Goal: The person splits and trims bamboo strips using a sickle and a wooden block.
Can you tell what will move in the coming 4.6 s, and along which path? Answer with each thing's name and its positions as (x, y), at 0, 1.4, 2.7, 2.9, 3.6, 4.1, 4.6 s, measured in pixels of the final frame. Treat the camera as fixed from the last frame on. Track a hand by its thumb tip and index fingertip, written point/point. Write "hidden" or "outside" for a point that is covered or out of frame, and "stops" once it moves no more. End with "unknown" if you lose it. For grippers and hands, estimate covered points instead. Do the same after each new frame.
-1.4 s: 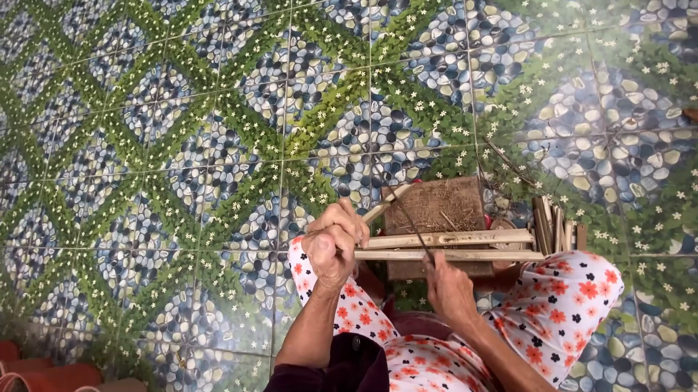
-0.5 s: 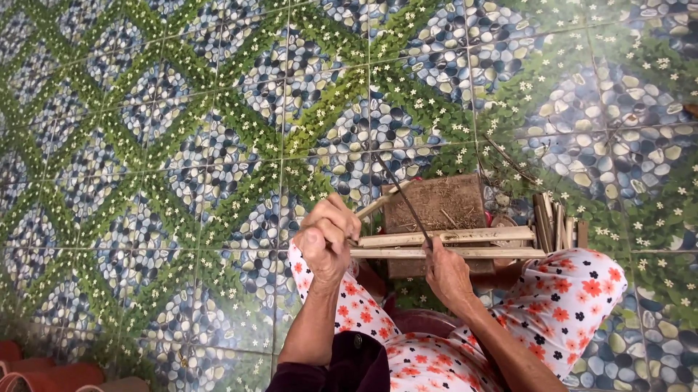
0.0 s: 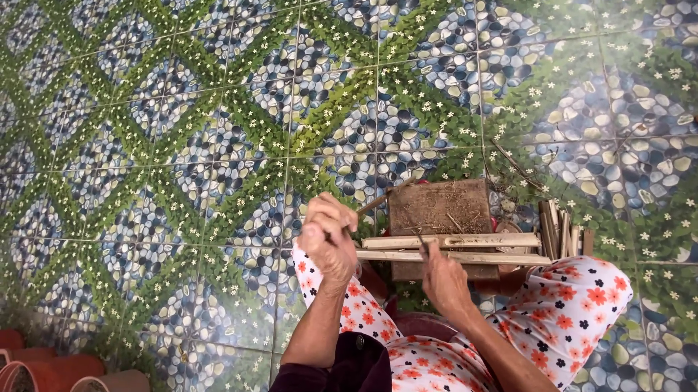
long-handled sickle: (418, 232) (417, 232) (425, 226) (409, 242) (423, 233) (388, 243) (394, 241)
left hand: (314, 224)/(337, 239) (302, 224)/(333, 241) (298, 227)/(331, 248) (298, 228)/(332, 250) (293, 234)/(325, 244) (283, 236)/(310, 234) (286, 235)/(311, 235)
right hand: (429, 261)/(427, 252) (438, 273)/(441, 269) (443, 271)/(441, 263) (429, 284)/(428, 275) (436, 264)/(439, 264) (415, 281)/(416, 275) (418, 276)/(421, 280)

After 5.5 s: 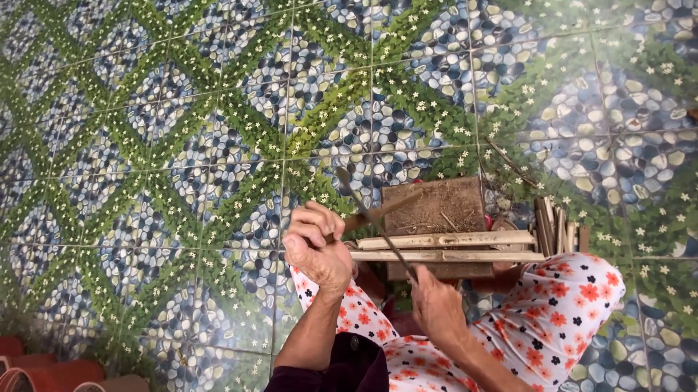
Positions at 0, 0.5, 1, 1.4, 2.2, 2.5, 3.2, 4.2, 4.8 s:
long-handled sickle: (387, 240) (396, 233) (417, 234) (415, 243) (405, 243) (420, 224) (379, 240) (376, 244) (420, 218)
left hand: (290, 239)/(322, 246) (296, 239)/(323, 247) (299, 240)/(331, 251) (306, 239)/(336, 253) (282, 236)/(310, 242) (273, 239)/(299, 239) (272, 245)/(295, 238) (306, 223)/(299, 234) (356, 219)/(333, 213)
right hand: (414, 279)/(417, 277) (423, 269)/(425, 277) (433, 266)/(436, 265) (430, 275)/(432, 272) (422, 284)/(420, 273) (435, 268)/(436, 261) (405, 279)/(408, 279) (409, 296)/(406, 283) (436, 266)/(437, 257)

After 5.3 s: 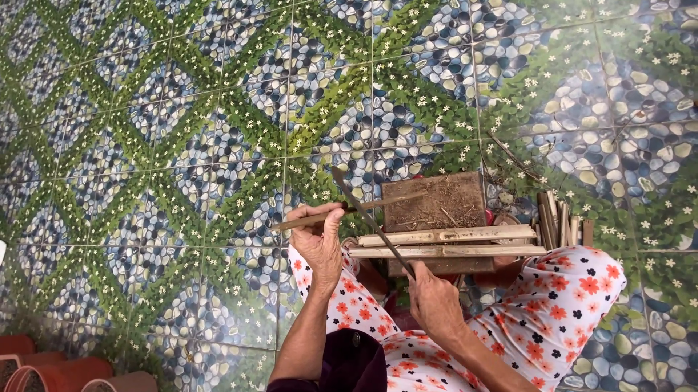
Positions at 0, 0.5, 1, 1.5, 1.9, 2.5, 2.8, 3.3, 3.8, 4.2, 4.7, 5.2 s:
long-handled sickle: (384, 237) (400, 234) (384, 238) (398, 238) (415, 234) (414, 222) (382, 239) (406, 214) (431, 193) (440, 177) (427, 195) (426, 196)
brown bamboo strip: (347, 210) (352, 211) (351, 217) (350, 216) (352, 215) (351, 227) (352, 229) (356, 233) (365, 234) (366, 233) (366, 227) (370, 223)
left hand: (338, 209)/(317, 210) (340, 210)/(323, 209) (347, 215)/(329, 214) (349, 212)/(333, 214) (342, 207)/(326, 218) (344, 212)/(355, 217) (342, 222)/(350, 217) (334, 236)/(344, 220) (338, 242)/(350, 231) (338, 243)/(350, 243) (337, 238)/(350, 238) (339, 232)/(347, 234)
right hand: (409, 278)/(413, 273) (417, 267)/(423, 269) (414, 282)/(416, 273) (421, 278)/(424, 267) (430, 269)/(431, 266) (433, 267)/(435, 253) (417, 273)/(413, 264) (445, 251)/(440, 241) (461, 223)/(464, 218) (469, 206)/(474, 204) (462, 219)/(463, 211) (466, 220)/(462, 213)

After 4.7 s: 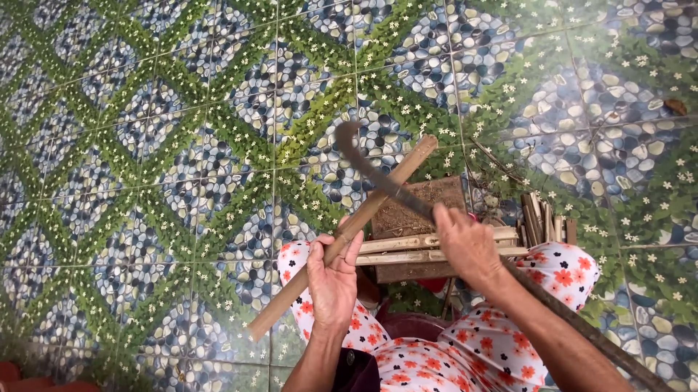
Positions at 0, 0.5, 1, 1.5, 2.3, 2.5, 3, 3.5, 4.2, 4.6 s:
long-handled sickle: (408, 199) (406, 200) (414, 189) (408, 197) (445, 153) (479, 137) (414, 213) (419, 196) (409, 227) (400, 228)
brown bamboo strip: (346, 233) (351, 228) (358, 227) (362, 218) (357, 233) (340, 232) (409, 248) (425, 227) (398, 218) (394, 216)
left hand: (318, 244)/(330, 244) (321, 239)/(329, 240) (327, 239)/(333, 240) (332, 232)/(336, 230) (319, 249)/(327, 249) (303, 252)/(315, 253) (417, 271)/(411, 254) (413, 268)/(417, 238) (385, 239)/(394, 242) (378, 231)/(388, 242)
right hand: (442, 222)/(443, 214) (445, 223)/(442, 216) (456, 213)/(450, 212) (450, 218)/(448, 216) (468, 187)/(477, 179) (499, 172)/(500, 158) (443, 232)/(430, 207) (453, 228)/(438, 194) (424, 245)/(431, 231) (410, 248)/(418, 224)

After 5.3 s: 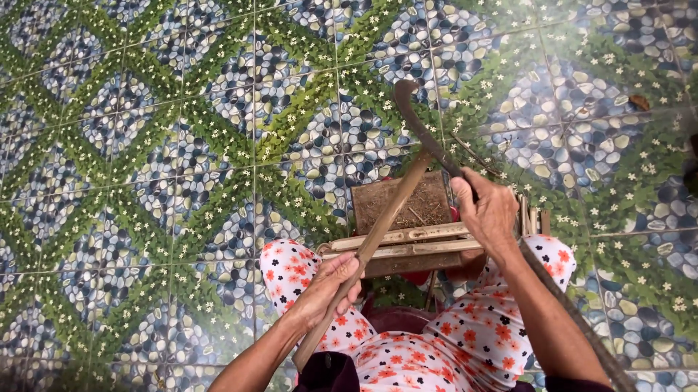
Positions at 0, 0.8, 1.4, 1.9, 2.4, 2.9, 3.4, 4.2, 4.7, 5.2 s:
long-handled sickle: (440, 154) (436, 169) (426, 175) (426, 175) (433, 170) (424, 174) (419, 178) (388, 219) (401, 195) (422, 176)
brown bamboo strip: (370, 246) (367, 243) (374, 239) (370, 240) (368, 242) (364, 244) (363, 245) (368, 226) (364, 236) (368, 243)
left hand: (356, 259)/(364, 270) (359, 260)/(359, 280) (365, 258)/(372, 260) (363, 258)/(372, 253) (364, 254)/(366, 268) (365, 254)/(363, 269) (361, 255)/(365, 253) (366, 239)/(360, 230) (359, 253)/(363, 254) (365, 254)/(368, 265)
right hand: (453, 183)/(459, 173) (444, 194)/(454, 182) (446, 201)/(442, 192) (444, 201)/(443, 194) (437, 193)/(447, 184) (431, 198)/(442, 186) (433, 195)/(435, 188) (405, 236)/(410, 223) (418, 210)/(423, 199) (430, 195)/(441, 186)

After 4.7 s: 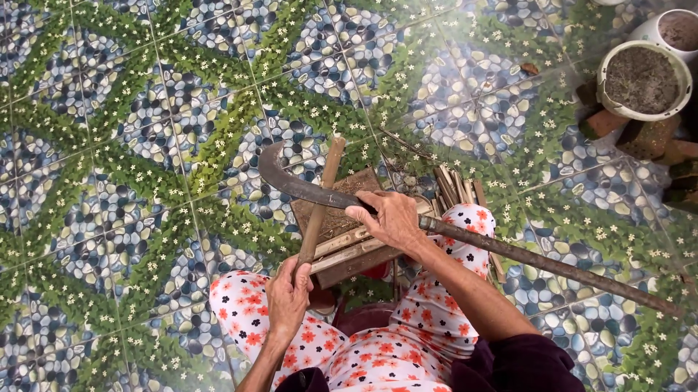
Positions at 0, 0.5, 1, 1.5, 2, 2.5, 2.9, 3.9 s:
long-handled sickle: (333, 199) (349, 176) (335, 196) (331, 213) (342, 181) (344, 177) (321, 234) (329, 206)
brown bamboo strip: (308, 248) (313, 254) (309, 256) (310, 249) (304, 261) (302, 264) (302, 255) (297, 267)
left hand: (305, 266)/(311, 267) (312, 265)/(319, 275) (310, 265)/(314, 279) (311, 260)/(315, 277) (304, 277)/(309, 281) (303, 275)/(306, 287) (305, 261)/(304, 264) (301, 276)/(301, 288)
right hand: (350, 210)/(356, 198) (360, 194)/(369, 182) (348, 207)/(361, 199) (348, 227)/(357, 213) (356, 197)/(359, 185) (356, 193)/(366, 183) (340, 240)/(347, 225) (346, 220)/(354, 205)

